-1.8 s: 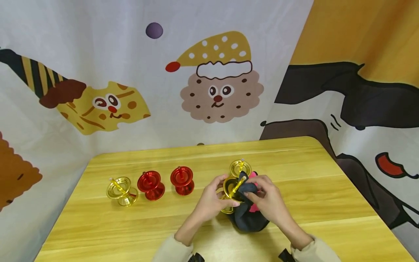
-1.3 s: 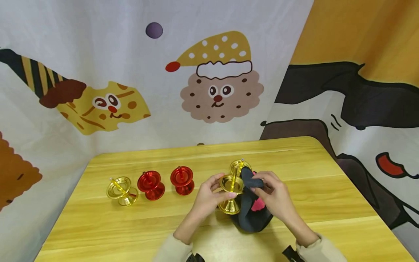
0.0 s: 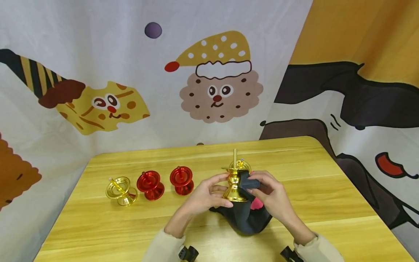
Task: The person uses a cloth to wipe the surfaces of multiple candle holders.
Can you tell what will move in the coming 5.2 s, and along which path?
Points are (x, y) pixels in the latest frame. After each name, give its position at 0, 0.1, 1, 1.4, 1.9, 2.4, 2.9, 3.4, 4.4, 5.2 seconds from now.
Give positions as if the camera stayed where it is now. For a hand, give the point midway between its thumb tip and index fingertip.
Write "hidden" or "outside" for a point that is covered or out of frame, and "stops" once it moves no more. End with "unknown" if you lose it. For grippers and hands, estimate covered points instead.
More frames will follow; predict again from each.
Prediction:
gold candle holder: (234, 183) (234, 182) (234, 186) (231, 188) (232, 188) (231, 188) (233, 192) (232, 195) (212, 175) (211, 175)
left hand: (233, 188) (233, 188) (235, 194) (232, 194) (236, 192) (233, 192) (228, 190) (227, 185) (210, 171) (197, 174)
right hand: (249, 187) (249, 186) (246, 188) (242, 191) (242, 191) (244, 190) (247, 193) (247, 198) (275, 189) (274, 191)

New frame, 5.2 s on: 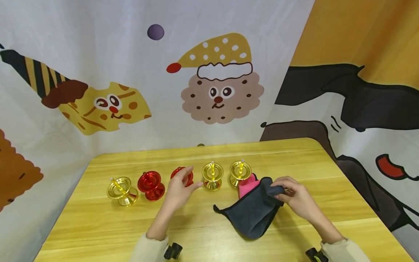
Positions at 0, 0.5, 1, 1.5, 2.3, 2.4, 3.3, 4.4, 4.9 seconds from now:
red candle holder: (183, 176) (183, 176) (183, 180) (187, 185) (220, 199) (220, 199) (222, 202) (223, 204) (223, 206)
dark gray and pink cloth: (253, 207) (251, 208) (251, 207) (250, 207) (244, 215) (243, 216) (244, 217) (248, 214) (245, 216)
left hand: (198, 174) (177, 176) (180, 178) (186, 182) (225, 197) (226, 198) (232, 203) (229, 201) (228, 202)

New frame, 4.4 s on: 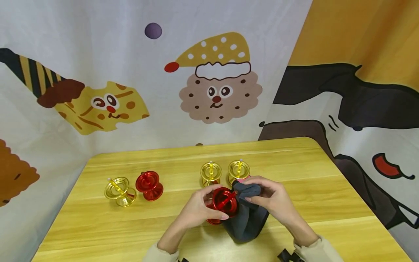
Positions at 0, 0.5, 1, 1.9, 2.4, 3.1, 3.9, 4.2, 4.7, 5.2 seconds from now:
red candle holder: (222, 204) (222, 206) (222, 207) (220, 194) (225, 209) (226, 198) (221, 195) (228, 210) (225, 196) (222, 193)
left hand: (228, 201) (226, 201) (229, 202) (225, 193) (230, 206) (227, 197) (226, 197) (232, 205) (224, 193) (228, 193)
right hand: (244, 193) (232, 204) (233, 205) (235, 198) (237, 203) (242, 196) (235, 200) (239, 199) (241, 193) (238, 198)

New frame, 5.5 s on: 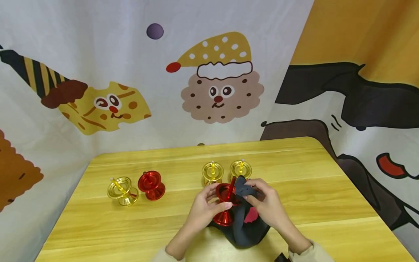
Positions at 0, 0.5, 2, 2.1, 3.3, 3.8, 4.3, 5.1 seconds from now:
red candle holder: (225, 202) (224, 193) (227, 195) (227, 196) (227, 194) (230, 193) (228, 195) (217, 194)
left hand: (227, 192) (223, 182) (234, 203) (233, 202) (235, 200) (231, 200) (228, 195) (211, 186)
right hand: (244, 194) (243, 201) (240, 197) (239, 197) (240, 197) (245, 194) (240, 199) (243, 202)

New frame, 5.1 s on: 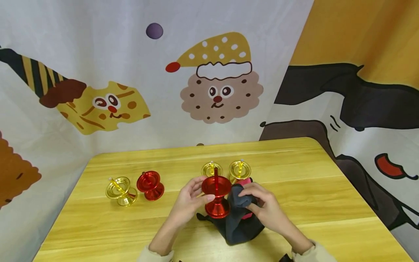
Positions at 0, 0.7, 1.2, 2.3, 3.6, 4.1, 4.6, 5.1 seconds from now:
red candle holder: (217, 194) (185, 178) stops
red candle holder: (151, 185) (151, 185) (151, 185) (151, 185) (153, 191) (198, 199) (220, 198) (222, 200)
left hand: (211, 186) (181, 176) (179, 176) (141, 177) (153, 187) (200, 194) (227, 195) (229, 198)
right hand: (242, 202) (270, 193) (269, 195) (269, 197) (266, 194) (247, 191) (236, 190) (233, 194)

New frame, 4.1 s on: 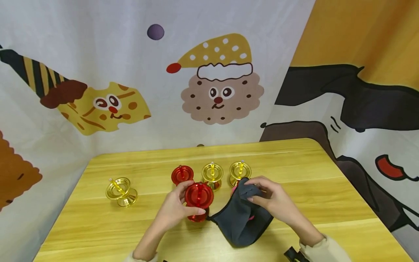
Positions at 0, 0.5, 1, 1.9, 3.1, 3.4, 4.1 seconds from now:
red candle holder: (198, 200) (220, 199) (223, 201) (223, 203) (223, 206) (224, 209) (224, 196)
left hand: (200, 195) (227, 196) (230, 199) (233, 203) (229, 200) (231, 205) (228, 194)
right hand: (247, 192) (237, 191) (234, 195) (233, 206) (236, 200) (233, 208) (245, 190)

